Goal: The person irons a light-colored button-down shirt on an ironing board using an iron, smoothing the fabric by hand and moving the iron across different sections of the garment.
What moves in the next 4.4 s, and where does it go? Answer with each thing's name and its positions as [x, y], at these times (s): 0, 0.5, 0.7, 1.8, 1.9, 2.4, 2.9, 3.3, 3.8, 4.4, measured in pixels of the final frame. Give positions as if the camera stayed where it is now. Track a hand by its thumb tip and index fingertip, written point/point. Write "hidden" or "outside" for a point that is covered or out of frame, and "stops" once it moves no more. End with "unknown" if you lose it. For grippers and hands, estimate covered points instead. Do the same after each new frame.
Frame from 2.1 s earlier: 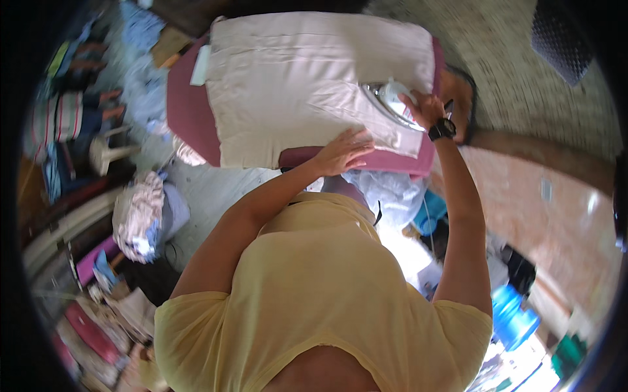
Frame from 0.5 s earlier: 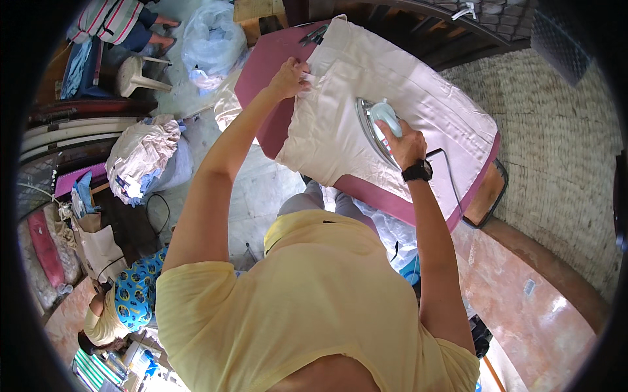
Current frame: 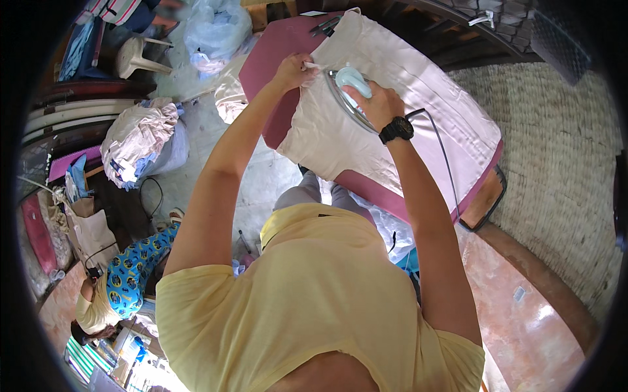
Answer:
light blue and white iron: [355, 95] [358, 91] [355, 88] [328, 85] [323, 87] [330, 104] [316, 99] [357, 120] [347, 106] [308, 90]
pale pink button-down shirt: [402, 113] [396, 107] [396, 106] [378, 130] [377, 131] [370, 134] [365, 130] [381, 106] [389, 108] [386, 113]
left hand: [312, 72]/[309, 61] [314, 67]/[308, 61] [313, 66]/[304, 62] [297, 107]/[291, 112] [296, 107]/[290, 112] [296, 111]/[292, 114] [293, 113]/[291, 112] [290, 95]/[284, 99] [296, 85]/[287, 82] [288, 110]/[286, 111]
right hand: [349, 90]/[368, 92] [350, 80]/[369, 90] [346, 78]/[366, 87] [315, 84]/[339, 76] [310, 92]/[334, 81] [318, 107]/[339, 96] [304, 101]/[325, 90] [349, 122]/[365, 115] [339, 102]/[354, 98] [293, 87]/[314, 78]

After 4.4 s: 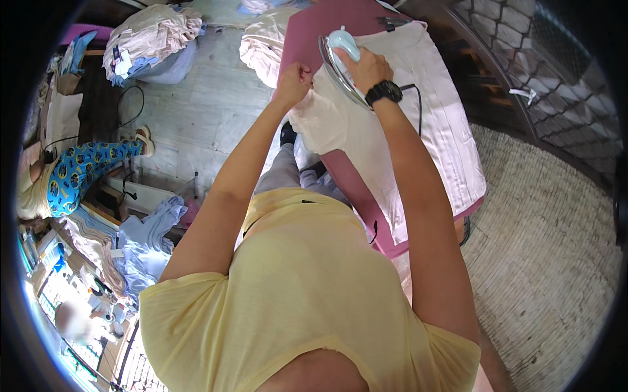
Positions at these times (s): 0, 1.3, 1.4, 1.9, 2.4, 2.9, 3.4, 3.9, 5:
light blue and white iron: [344, 63] [369, 127] [370, 124] [400, 186] [409, 192] [417, 204] [412, 204] [401, 200] [402, 204]
pale pink button-down shirt: [407, 118] [407, 135] [408, 136] [395, 132] [394, 136] [393, 136] [390, 138] [394, 129] [419, 153]
left hand: [312, 73]/[308, 73] [324, 146]/[324, 142] [321, 148]/[317, 148] [327, 125]/[328, 129] [315, 132]/[316, 137] [335, 137]/[329, 139] [333, 138]/[331, 140] [328, 129]/[329, 130] [387, 156]/[407, 157]
right hand: [335, 52]/[354, 56] [368, 110]/[369, 119] [366, 113]/[374, 121] [412, 182]/[405, 192] [418, 194]/[416, 197] [423, 201]/[421, 205] [412, 202]/[413, 204] [405, 201]/[406, 205] [401, 201]/[401, 205]

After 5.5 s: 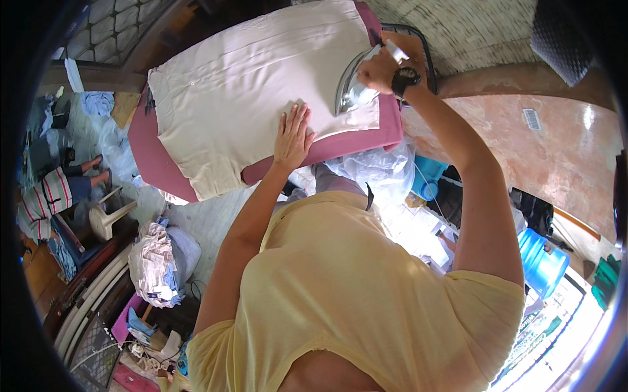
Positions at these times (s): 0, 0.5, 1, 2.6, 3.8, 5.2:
light blue and white iron: [361, 80] [365, 82] [379, 80] [301, 126] [199, 113] [306, 100]
pale pink button-down shirt: [260, 88] [260, 88] [260, 88] [252, 89] [257, 75] [262, 87]
left hand: [314, 133]/[309, 110] [314, 132]/[309, 109] [315, 132]/[309, 110] [221, 172]/[215, 169] [172, 135]/[170, 141] [238, 112]/[237, 96]
right hand: [362, 77]/[373, 81] [368, 75]/[375, 80] [381, 84]/[386, 83] [299, 137]/[302, 118] [187, 115]/[209, 104] [315, 96]/[323, 100]

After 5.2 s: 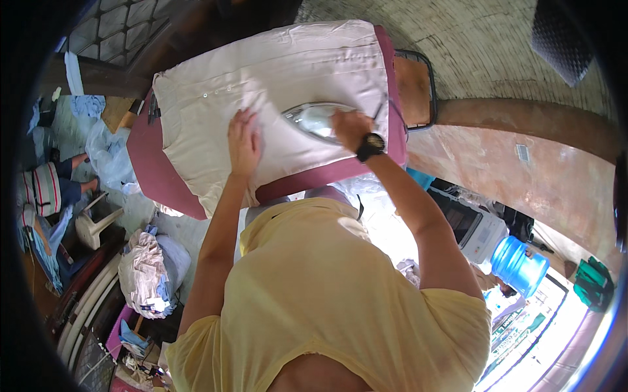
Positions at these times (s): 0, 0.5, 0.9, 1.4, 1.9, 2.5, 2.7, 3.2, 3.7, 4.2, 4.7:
light blue and white iron: [322, 122] [393, 150] [396, 105] [396, 117] [324, 151] [217, 157] [191, 162] [168, 174] [317, 126] [251, 155] [400, 104]
pale pink button-down shirt: [270, 103] [270, 103] [270, 103] [270, 103] [270, 103] [261, 94] [247, 99] [229, 120] [250, 117] [272, 103] [276, 104]
left hand: [254, 129]/[255, 113] [292, 144]/[294, 124] [290, 144]/[292, 124] [291, 142]/[293, 125] [211, 163]/[196, 158] [185, 163]/[180, 167] [183, 167]/[176, 168] [178, 188]/[179, 185] [188, 166]/[187, 172] [182, 167]/[183, 174] [197, 147]/[185, 153]
right hand: [332, 119]/[338, 123] [394, 148]/[398, 150] [392, 95]/[394, 110] [389, 104]/[397, 107] [314, 154]/[325, 151] [216, 156]/[235, 137] [192, 164]/[211, 142] [171, 177]/[185, 153] [327, 131]/[338, 117] [248, 154]/[262, 154] [403, 89]/[413, 92]

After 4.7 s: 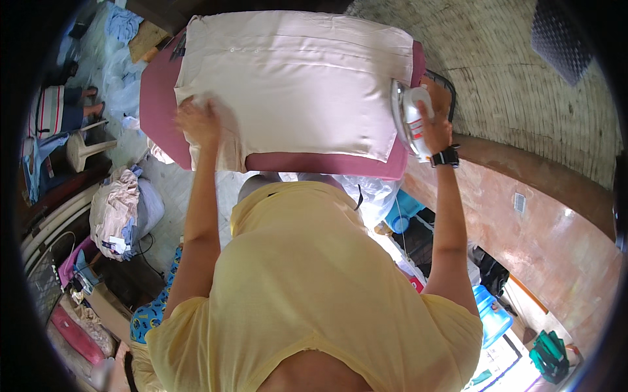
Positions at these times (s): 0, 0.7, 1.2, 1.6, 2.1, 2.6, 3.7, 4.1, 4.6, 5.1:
light blue and white iron: [413, 116] [404, 125] [439, 119] stops
pale pink button-down shirt: [292, 86] [292, 86] [292, 86] [289, 83] [294, 75] [283, 79] [282, 132] [293, 111] [298, 107] [298, 106]
left hand: [204, 100]/[191, 101] [315, 120]/[317, 103] [244, 134]/[229, 121] [187, 144]/[175, 147] [201, 141]/[198, 146] [179, 139]/[176, 134] [214, 229]/[210, 232] [218, 103]/[219, 88] [253, 52]/[256, 46] [262, 35]/[257, 30]
right hand: [420, 104]/[429, 111] [404, 116]/[410, 118] [445, 97]/[444, 118] [439, 101]/[444, 113] [375, 136]/[387, 136] [411, 120]/[420, 119] [364, 221]/[366, 217] [389, 109]/[397, 100] [382, 71]/[384, 68] [392, 68]/[401, 66]

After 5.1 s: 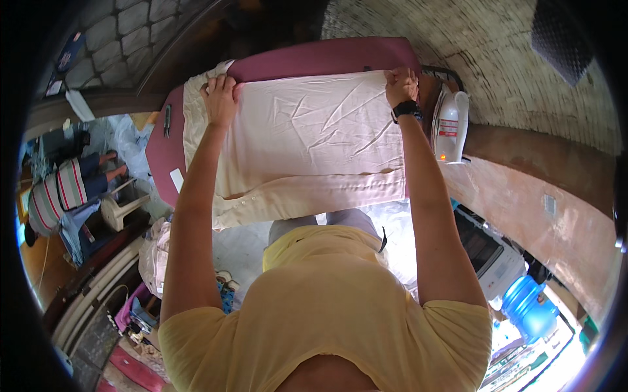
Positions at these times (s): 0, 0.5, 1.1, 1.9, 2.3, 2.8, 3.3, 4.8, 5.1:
light blue and white iron: [450, 125] [450, 125] [450, 125] [420, 139] [394, 126] [391, 97] [367, 99] [206, 159] [198, 151]
pale pink button-down shirt: [299, 145] [314, 146] [330, 147] [320, 151] [314, 152] [301, 147] [288, 147] [279, 153] [279, 153]
white paper garment tag: [178, 180] [178, 180] [178, 180] [178, 180] [178, 180] [178, 180] [178, 180] [187, 157] [196, 199]
left hand: [240, 85]/[234, 81] [377, 79]/[375, 67] [381, 70]/[377, 65] [382, 78]/[384, 64] [387, 68]/[378, 62] [341, 77]/[330, 70] [264, 93]/[255, 89] [183, 146]/[181, 145] [176, 181]/[170, 177]
right hand: [385, 74]/[394, 69] [393, 179]/[403, 174] [387, 167]/[387, 162] [415, 135]/[428, 133] [390, 122]/[401, 135] [387, 85]/[402, 97] [380, 79]/[383, 84] [200, 168]/[215, 139] [193, 160]/[209, 136]

